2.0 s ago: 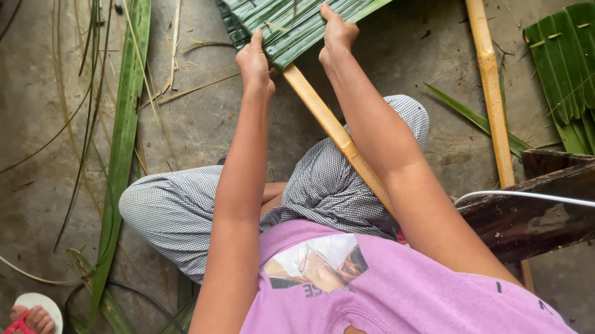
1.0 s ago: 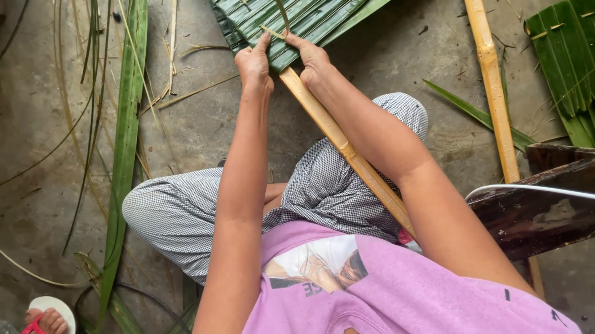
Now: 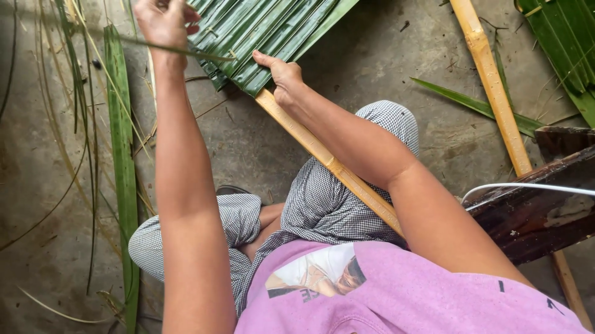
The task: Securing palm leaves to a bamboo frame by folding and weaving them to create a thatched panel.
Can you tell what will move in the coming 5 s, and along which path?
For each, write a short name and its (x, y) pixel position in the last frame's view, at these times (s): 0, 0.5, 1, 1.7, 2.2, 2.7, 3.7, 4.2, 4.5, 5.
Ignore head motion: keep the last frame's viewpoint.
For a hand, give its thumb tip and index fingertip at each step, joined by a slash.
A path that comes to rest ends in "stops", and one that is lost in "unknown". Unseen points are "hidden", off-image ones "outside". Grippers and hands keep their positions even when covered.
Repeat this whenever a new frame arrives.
palm leaf panel on bamboo slat: (262, 32) (259, 31) (258, 34) (258, 33) (258, 32) (255, 29) (247, 23) stops
long thin stitching strip: (172, 49) (221, 52) (229, 57) (236, 58) (240, 59) (241, 56) (292, 60) (295, 61) (303, 71) (295, 56)
left hand: outside (228, 56)/(226, 52) (228, 53)/(227, 52) (233, 54)/(229, 52) (238, 55)/(233, 59) (232, 48)/(230, 54) (236, 100)/(236, 86) (237, 81)/(237, 70) (248, 79)/(245, 66) (252, 80)/(244, 63)
right hand: (256, 54)/(257, 60) (255, 51)/(256, 60) (256, 53)/(257, 60) (255, 55)/(255, 54) (257, 51)/(257, 55) (252, 47)/(252, 53) (241, 33)/(241, 42) (243, 36)/(243, 46) stops

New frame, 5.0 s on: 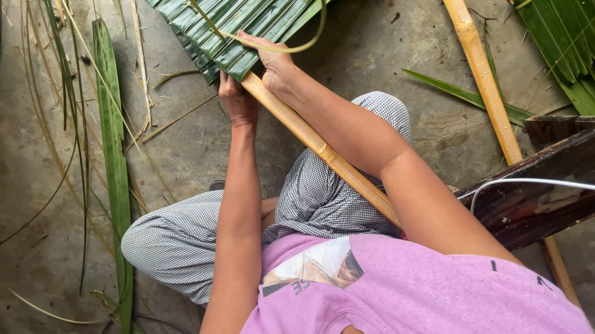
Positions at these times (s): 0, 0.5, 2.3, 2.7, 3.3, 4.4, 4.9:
palm leaf panel on bamboo slat: (245, 19) (247, 20) (255, 29) (259, 26) stops
long thin stitching strip: (293, 50) (302, 64) (195, 35) (192, 28) (207, 22) (208, 24) (227, 40)
left hand: (250, 76)/(242, 59) (253, 73)/(250, 69) (51, 5)/outside outside (208, 5)/(202, 6) (196, 43)/(203, 28) (254, 60)/(254, 68)
right hand: (240, 33)/(240, 41) (243, 38)/(242, 44) (254, 51)/(255, 54) (257, 46)/(257, 51) (253, 42)/(254, 48) (253, 45)/(254, 52) (254, 47)/(254, 48)

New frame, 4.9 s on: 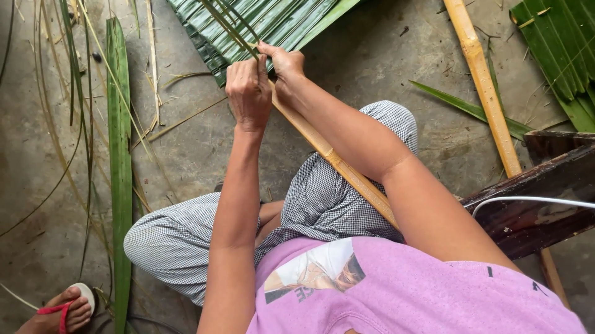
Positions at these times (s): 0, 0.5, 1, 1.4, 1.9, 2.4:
long thin stitching strip: (237, 37) (256, 36) (263, 38) (299, 57) (266, 41) (317, 69)
left hand: (262, 58)/(262, 66) (260, 65)/(260, 31) (276, 66)/(283, 59) (318, 99)/(326, 86) (278, 64)/(279, 46) (329, 111)/(334, 98)
right hand: (262, 46)/(262, 47) (266, 46)/(268, 56) (266, 48)/(265, 51) (266, 42)/(263, 45) (264, 43)/(271, 59) (266, 39)/(268, 44)

